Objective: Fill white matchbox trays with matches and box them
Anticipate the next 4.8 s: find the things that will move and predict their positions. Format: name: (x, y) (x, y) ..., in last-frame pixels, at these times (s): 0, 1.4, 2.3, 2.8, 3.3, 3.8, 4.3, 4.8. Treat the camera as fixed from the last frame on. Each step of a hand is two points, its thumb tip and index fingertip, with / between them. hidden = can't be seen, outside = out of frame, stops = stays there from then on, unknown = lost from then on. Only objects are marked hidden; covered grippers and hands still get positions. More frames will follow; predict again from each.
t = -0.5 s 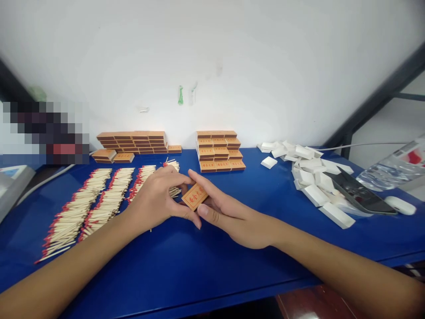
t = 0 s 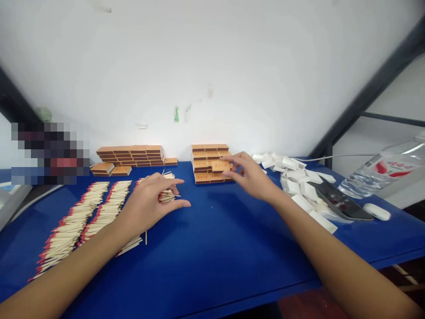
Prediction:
white matchbox tray: (261, 173) (261, 173) (246, 168) (234, 163) (177, 202) (151, 177) (162, 190) (168, 199)
small bunch of red-tipped matches: hidden hidden hidden hidden hidden (168, 206) (177, 210) (182, 198)
left hand: (190, 204)/(186, 183) (209, 169)/(189, 175) (211, 165)/(188, 170) (177, 174)/(173, 173) (171, 196)/(174, 187) (151, 187)/(150, 172) (162, 198)/(162, 184) (169, 210)/(168, 192)
right hand: (225, 172)/(220, 161) (225, 166)/(232, 158) (234, 161)/(243, 161) (228, 170)/(227, 157) (179, 222)/(163, 187) (172, 209)/(173, 208) (187, 204)/(189, 208) (189, 196)/(191, 198)

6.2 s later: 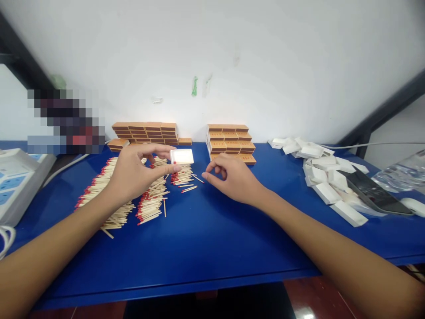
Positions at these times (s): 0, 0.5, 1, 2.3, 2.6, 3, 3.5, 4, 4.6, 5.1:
white matchbox tray: (182, 157) (181, 158) (181, 160) (185, 170) (190, 175) stops
small bunch of red-tipped matches: (189, 189) (188, 190) (189, 192) (196, 179) (195, 174) (194, 177) stops
left hand: (182, 166)/(176, 152) (181, 165)/(175, 156) (181, 167)/(175, 159) (183, 178)/(181, 165) (189, 185)/(188, 169) (193, 187)/(189, 169) stops
right hand: (204, 175)/(209, 175) (195, 190)/(196, 186) (196, 187)/(197, 191) (205, 177)/(206, 180) (204, 173)/(204, 174) (202, 172)/(202, 174) (199, 177)/(203, 178) (201, 175)/(200, 177) (200, 171)/(200, 174) (203, 174)/(199, 174)

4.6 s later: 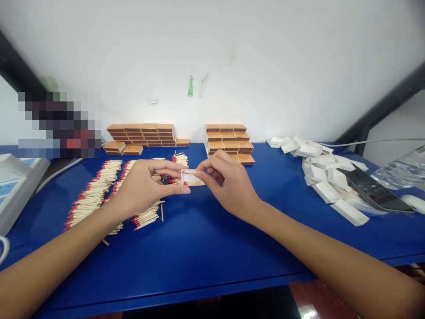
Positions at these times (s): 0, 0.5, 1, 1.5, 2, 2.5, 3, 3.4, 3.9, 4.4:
white matchbox tray: (192, 178) (191, 178) (192, 184) (178, 159) (178, 160) (178, 160) (178, 160) (178, 161) (180, 165) (181, 170)
small bunch of red-tipped matches: hidden hidden hidden hidden hidden (179, 192) (180, 190) (181, 191) (189, 192) (192, 177)
left hand: (192, 189)/(187, 172) (189, 190)/(187, 173) (191, 197)/(191, 178) (177, 169)/(169, 156) (177, 170)/(171, 157) (175, 169)/(172, 157) (176, 168)/(171, 156) (176, 170)/(172, 157) (177, 173)/(176, 161) (178, 178)/(177, 166)
right hand: (197, 173)/(197, 176) (200, 176)/(197, 176) (195, 185)/(196, 184) (203, 181)/(207, 180) (201, 181)/(196, 182) (183, 189)/(183, 192) (186, 189)/(188, 191) (186, 189)/(188, 191) (195, 190)/(197, 192) (200, 176)/(202, 177)

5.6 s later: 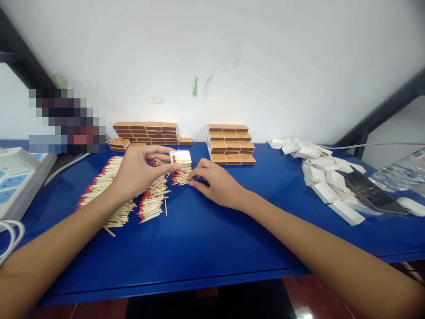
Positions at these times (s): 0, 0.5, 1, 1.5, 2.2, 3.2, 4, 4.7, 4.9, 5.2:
white matchbox tray: (181, 158) (181, 160) (182, 160) (184, 167) (191, 170) (178, 153) (179, 154) (181, 158) stops
small bunch of red-tipped matches: (185, 183) (189, 189) (189, 190) (193, 179) (193, 171) hidden hidden hidden hidden hidden
small bunch of red-tipped matches: hidden hidden hidden hidden hidden (183, 182) (181, 189) (194, 189) stops
left hand: (180, 165)/(174, 153) (181, 167)/(176, 157) (183, 169)/(177, 158) (184, 174)/(180, 163) (192, 180)/(185, 165) (178, 163)/(171, 150) (180, 162)/(171, 152) (183, 167)/(175, 154) stops
right hand: (192, 182)/(191, 183) (195, 187)/(194, 186) (193, 188)/(195, 189) (200, 176)/(202, 178) (202, 171)/(202, 172) (191, 182)/(189, 178) (188, 187)/(190, 188) (203, 185)/(206, 189) (205, 182)/(209, 186) (205, 183)/(209, 187)

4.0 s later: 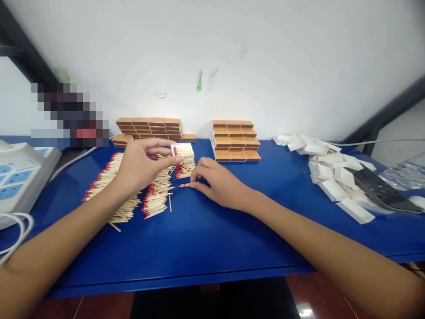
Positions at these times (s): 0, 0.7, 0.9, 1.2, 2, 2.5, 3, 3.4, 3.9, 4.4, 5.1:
white matchbox tray: (183, 150) (185, 154) (186, 154) (186, 155) (186, 156) (186, 156) (186, 157) (187, 157) (187, 157) (190, 164) (198, 172)
small bunch of red-tipped matches: (185, 185) (198, 185) (200, 183) (201, 185) (199, 193) (199, 196) (202, 194) (201, 195) (202, 194) (202, 179) (198, 171)
left hand: (185, 158)/(175, 148) (187, 163)/(179, 149) (189, 162)/(180, 150) (187, 164)/(180, 151) (189, 163)/(180, 151) (189, 164)/(179, 152) (187, 165)/(180, 152) (189, 166)/(181, 153) (189, 166)/(182, 153) (193, 172)/(185, 158) (199, 180)/(194, 166)
right hand: (192, 184)/(194, 185) (207, 182)/(211, 185) (210, 178)/(213, 182) (209, 179)/(214, 183) (206, 188)/(209, 192) (205, 197)/(207, 198) (206, 193)/(209, 191) (208, 190)/(211, 194) (208, 191)/(211, 194) (209, 176)/(213, 181) (205, 174)/(207, 176)

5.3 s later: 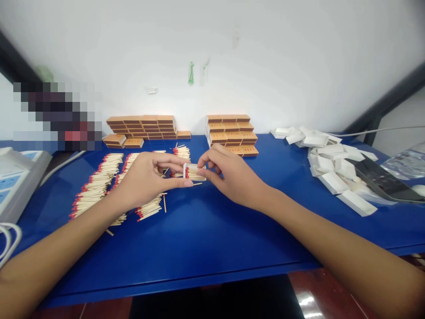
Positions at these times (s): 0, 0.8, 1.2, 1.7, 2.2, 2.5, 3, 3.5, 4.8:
white matchbox tray: (194, 173) (179, 152) (179, 153) (179, 153) (178, 153) (178, 152) (179, 155) (184, 165) (179, 152)
small bunch of red-tipped matches: hidden hidden (181, 181) (184, 177) (185, 184) (185, 183) (187, 184) (193, 163) hidden
left hand: (194, 181)/(191, 166) (180, 159)/(173, 150) (181, 161)/(173, 151) (180, 160)/(172, 151) (179, 160)/(171, 149) (180, 161)/(172, 149) (182, 164)/(174, 151) (187, 173)/(181, 160) (178, 161)/(172, 150)
right hand: (201, 170)/(200, 171) (186, 181)/(187, 180) (188, 180)/(189, 179) (188, 175)/(190, 178) (193, 182)/(195, 181) (192, 180)/(194, 181) (194, 179)/(196, 182) (203, 162)/(204, 164) (188, 178)/(189, 180)

